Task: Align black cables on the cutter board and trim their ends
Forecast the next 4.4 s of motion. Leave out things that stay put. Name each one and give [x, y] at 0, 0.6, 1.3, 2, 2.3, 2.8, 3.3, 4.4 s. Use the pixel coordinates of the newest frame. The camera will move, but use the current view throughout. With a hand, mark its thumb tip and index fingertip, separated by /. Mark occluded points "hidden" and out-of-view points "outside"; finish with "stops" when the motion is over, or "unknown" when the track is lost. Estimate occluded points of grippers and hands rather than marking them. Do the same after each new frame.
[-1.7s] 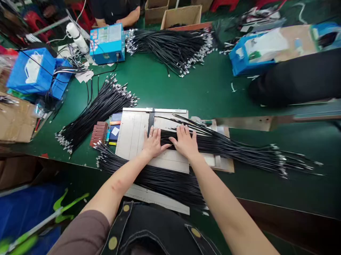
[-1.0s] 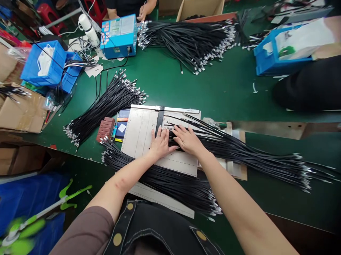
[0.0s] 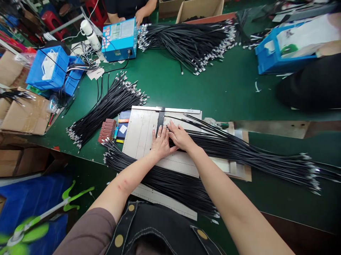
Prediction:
left hand: [179, 146]/[168, 129] [180, 147]/[168, 130] [181, 143]/[170, 127] [181, 137]/[172, 123] [171, 129]/[163, 119] [179, 133]/[169, 121] [188, 143]/[180, 125] [188, 144]/[180, 127]
right hand: [167, 132]/[166, 122] [184, 129]/[186, 121] [184, 134]/[188, 127] [186, 125]/[190, 117] [170, 132]/[170, 125] [201, 134]/[206, 127] [200, 136]/[207, 128] [317, 167]/[323, 147]

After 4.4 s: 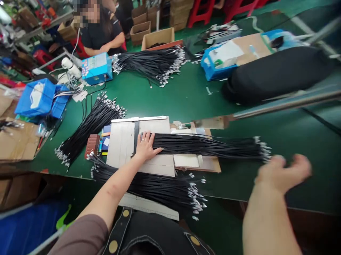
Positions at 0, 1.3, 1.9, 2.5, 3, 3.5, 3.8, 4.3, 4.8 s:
bundle of black cables with silver tips: [202, 145] [191, 145] [193, 146] stops
left hand: [162, 148]/[154, 133] [138, 138]/[135, 130] [146, 144]/[139, 126] [137, 144]/[132, 133] [138, 147]/[135, 137] [140, 151]/[135, 134] [143, 155]/[135, 137] [143, 152]/[135, 135] [145, 155]/[136, 139]
right hand: [248, 151]/[250, 134] [166, 142]/[173, 134] stops

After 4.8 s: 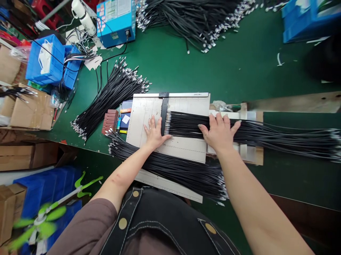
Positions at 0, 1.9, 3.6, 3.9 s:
bundle of black cables with silver tips: [245, 132] [244, 129] outside hidden
long metal cutter blade lever: [320, 102] [279, 169] hidden hidden
left hand: [169, 136]/[160, 118] [190, 127]/[181, 109] outside unknown
right hand: [200, 124]/[210, 115] [316, 242]/[332, 246] outside outside

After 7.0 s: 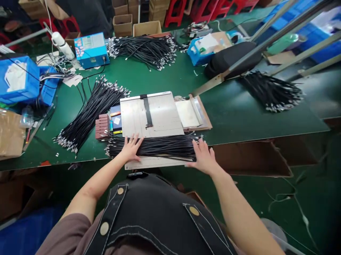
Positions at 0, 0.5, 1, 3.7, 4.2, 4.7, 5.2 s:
bundle of black cables with silver tips: [159, 147] [171, 142] [176, 141] [241, 102] [212, 107] [204, 114] [208, 106]
left hand: [139, 161]/[142, 138] [140, 157]/[136, 140] [175, 147]/[171, 139] [167, 143]/[179, 149] [166, 113]/[165, 116] [171, 136]/[164, 123] [169, 135]/[159, 123]
right hand: [185, 160]/[191, 141] [184, 137]/[182, 132] [188, 144]/[186, 140] unknown

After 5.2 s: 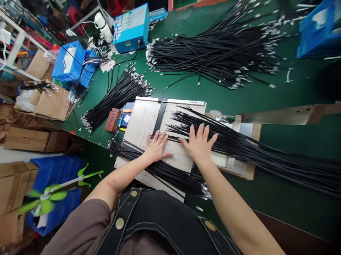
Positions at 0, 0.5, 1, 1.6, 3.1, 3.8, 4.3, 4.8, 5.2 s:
bundle of black cables with silver tips: [242, 147] [235, 145] [235, 144] [238, 145] [237, 144] [236, 145] [238, 143] [236, 142] [235, 142]
left hand: [172, 155]/[167, 136] [162, 147]/[161, 131] [168, 147]/[168, 131] [168, 141]/[168, 128] [174, 130]/[173, 118] [173, 135]/[170, 123] [174, 132]/[169, 118] [170, 127]/[167, 115] [172, 129]/[171, 117]
right hand: [180, 138]/[190, 126] [160, 140]/[163, 130] [174, 137]/[181, 128] [167, 136]/[173, 126] [175, 126]/[180, 118] [182, 127]/[190, 120] [179, 129]/[186, 120] [168, 126]/[171, 117] [170, 123]/[172, 117]

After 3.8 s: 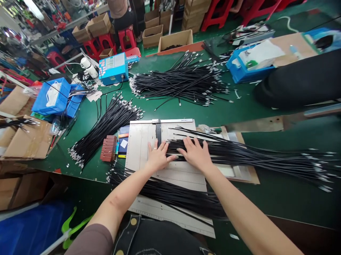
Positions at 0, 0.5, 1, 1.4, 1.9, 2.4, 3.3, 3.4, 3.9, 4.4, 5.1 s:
left hand: [178, 154]/[169, 142] [177, 150]/[167, 137] [171, 146]/[165, 135] [174, 148]/[168, 136] [181, 147]/[172, 135] [169, 142]/[164, 132] [159, 137]/[153, 127] [156, 134]/[149, 124] [170, 140]/[162, 121] [167, 141]/[169, 120] [165, 141]/[166, 120]
right hand: [182, 145]/[185, 136] [179, 146]/[182, 137] [168, 145]/[168, 136] [170, 142]/[169, 135] [178, 139]/[178, 132] [169, 141]/[168, 133] [194, 147]/[199, 138] stops

